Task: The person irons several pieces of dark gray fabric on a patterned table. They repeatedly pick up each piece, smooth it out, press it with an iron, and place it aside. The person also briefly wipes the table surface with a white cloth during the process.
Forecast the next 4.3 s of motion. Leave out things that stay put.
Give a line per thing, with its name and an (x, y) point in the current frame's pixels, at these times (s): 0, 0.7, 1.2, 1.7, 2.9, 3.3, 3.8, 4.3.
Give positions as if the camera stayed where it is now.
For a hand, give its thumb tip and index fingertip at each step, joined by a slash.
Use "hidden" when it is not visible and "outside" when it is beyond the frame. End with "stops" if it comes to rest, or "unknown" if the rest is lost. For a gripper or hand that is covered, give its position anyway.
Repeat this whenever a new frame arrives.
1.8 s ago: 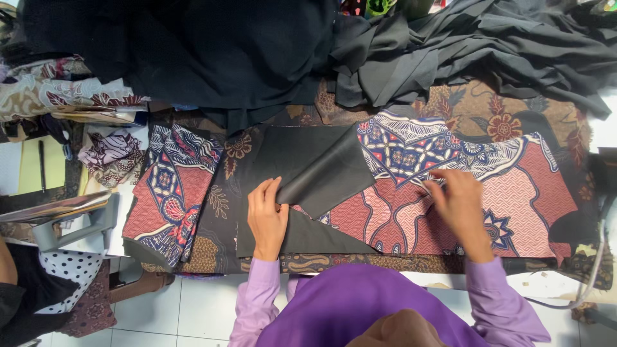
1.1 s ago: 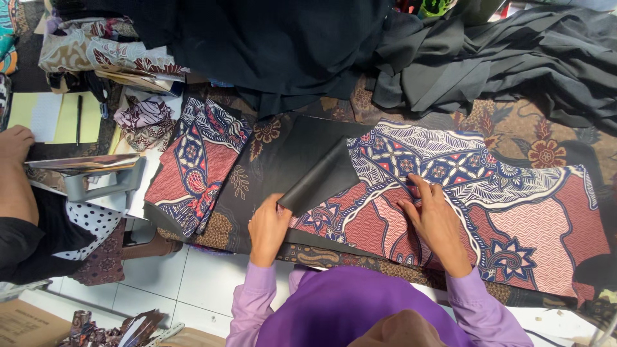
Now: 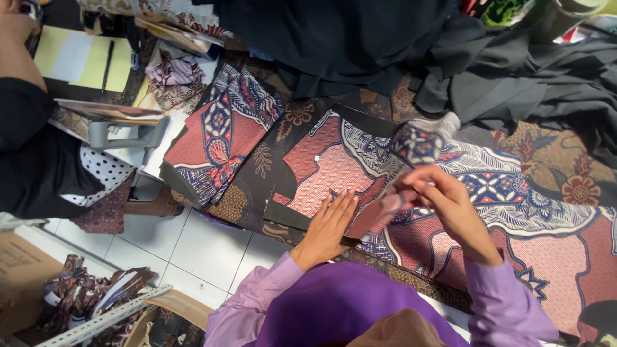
red and navy batik panel with dark backing: (371, 183) (307, 177) (181, 183) (223, 134) (327, 129) stops
left hand: (354, 243)/(355, 198) (324, 211)/(324, 212) (191, 151)/(189, 147) (212, 193)/(190, 180) (421, 221)/(445, 192) (402, 173)/(408, 134) (351, 127)/(351, 111) (524, 96)/(531, 75)
right hand: (421, 184)/(409, 183) (365, 164)/(356, 155) (290, 102)/(284, 93) (276, 134)/(259, 124) (571, 257)/(615, 263) (483, 207)/(522, 192) (593, 300)/outside (535, 244)/(566, 229)

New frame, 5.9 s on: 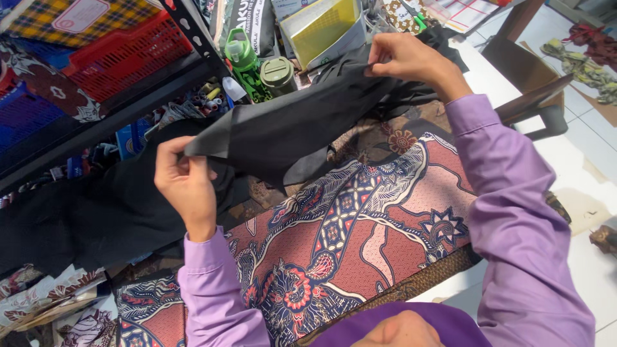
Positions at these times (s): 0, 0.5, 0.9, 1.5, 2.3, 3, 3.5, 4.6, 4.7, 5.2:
dark gray fabric piece: (294, 125) (300, 119) (290, 132) (337, 201) (351, 230) (364, 225) (360, 221) (345, 232) (348, 234) (352, 227)
left hand: (201, 143)/(195, 144) (162, 148)/(142, 154) (139, 197)/(125, 195) (208, 323)/(213, 302) (250, 328)/(253, 315) (280, 273)/(269, 248) (283, 251)/(271, 226) (267, 256)/(260, 240) (258, 250)/(250, 233) (276, 274)/(269, 249)
right hand: (371, 72)/(373, 64) (423, 23)/(418, 20) unknown

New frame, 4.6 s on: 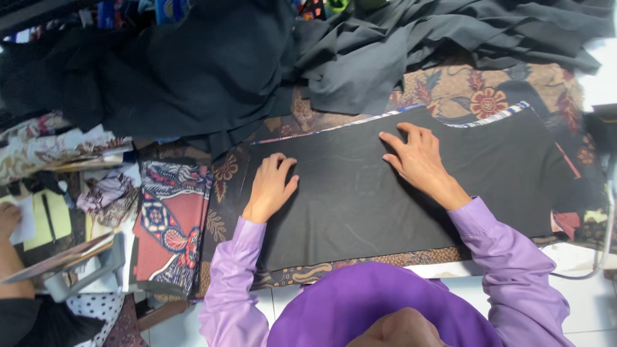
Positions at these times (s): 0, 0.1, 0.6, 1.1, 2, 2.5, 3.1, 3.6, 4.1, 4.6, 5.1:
dark gray fabric piece: (395, 188) (397, 191) (403, 186) (408, 176) (417, 175) stops
gray electric iron: outside outside outside outside outside outside (563, 135) (558, 136) (548, 163) (549, 163) (567, 170)
left hand: (295, 180)/(292, 161) (287, 171)/(283, 150) (301, 202)/(302, 175) (309, 197)/(313, 171) (449, 183)/(480, 167) (517, 141)/(537, 110) (404, 206)/(441, 177) (389, 209)/(423, 173) stops
right hand: (386, 156)/(383, 134) (387, 155)/(384, 132) (420, 167)/(425, 141) (490, 175)/(515, 153) (464, 201)/(480, 178) outside (559, 123)/(597, 122) (543, 123)/(581, 122) (519, 150)/(559, 141) (557, 229)/(569, 228) (552, 176)/(599, 164)

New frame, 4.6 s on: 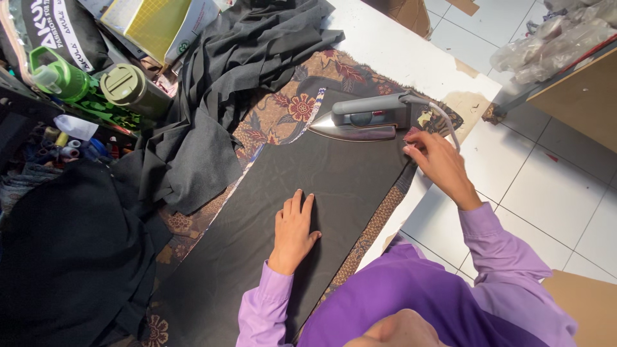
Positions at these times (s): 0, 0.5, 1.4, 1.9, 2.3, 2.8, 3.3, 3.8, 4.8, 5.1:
gray electric iron: (362, 118) (362, 120) (387, 151) (404, 15) (366, 39) stops
left hand: (319, 236)/(310, 194) (319, 237)/(311, 195) (318, 235)/(310, 192) (316, 234)/(307, 191) (317, 232)/(306, 190) (312, 236)/(303, 193) (309, 231)/(295, 190) (310, 225)/(295, 188) (298, 232)/(287, 195) (298, 228)/(287, 192)
right hand: (408, 148)/(414, 140) (364, 127)/(373, 101) (371, 153)/(397, 139) (405, 29)/(409, 25) (432, 68)/(449, 52) (379, 229)/(382, 228) (412, 246)/(413, 246) (409, 262)/(403, 259) (392, 259)/(387, 253) (391, 256)/(380, 250)

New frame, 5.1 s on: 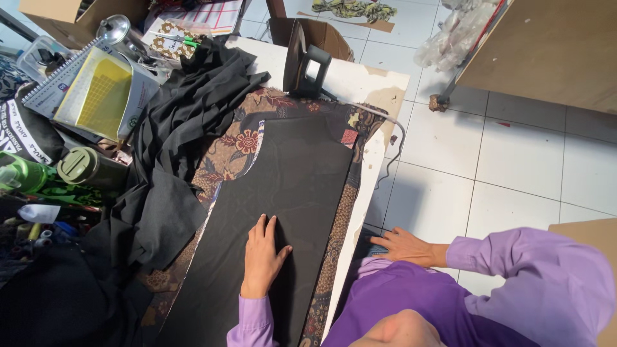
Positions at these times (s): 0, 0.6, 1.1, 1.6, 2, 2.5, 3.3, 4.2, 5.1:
crumpled white tissue: hidden hidden (379, 196) (316, 224) (300, 228) (286, 228) (343, 333) (348, 336) (353, 327)
left hand: (289, 249)/(272, 217) (296, 251)/(278, 220) (319, 247)/(305, 221) (301, 229)/(302, 222) (287, 235)/(286, 225) (280, 239)/(284, 236) outside/(331, 312) outside/(349, 332) (330, 330)/(338, 327)
right hand: (386, 259)/(375, 256) (387, 265)/(385, 265) (389, 203)/(384, 195) (324, 230)/(317, 215) (308, 216)/(305, 215) (300, 210)/(296, 206) (377, 298)/(378, 289) (386, 285)/(388, 274) (365, 279)/(368, 270)

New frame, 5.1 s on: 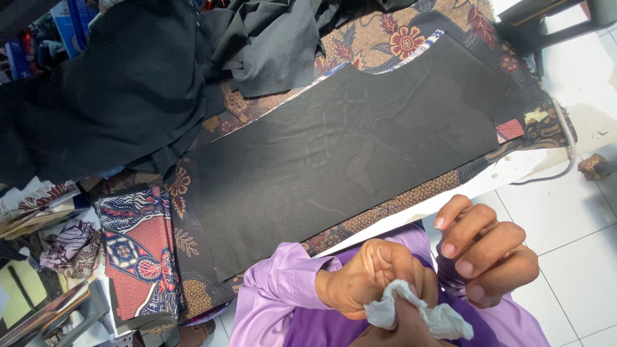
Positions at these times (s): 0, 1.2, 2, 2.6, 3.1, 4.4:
crumpled white tissue: (415, 308) (408, 319) (445, 299) (404, 162) (454, 178) (412, 231)
left hand: (390, 290)/(397, 293) (390, 331)/(426, 325) (408, 300)/(424, 301) (388, 164)/(389, 143) (436, 222)/(438, 204) (408, 242)/(407, 227)
right hand: (476, 295)/(477, 284) (474, 274)/(474, 270) (475, 270)/(469, 253) (421, 187)/(404, 150) (465, 175)/(457, 169) (415, 233)/(410, 220)

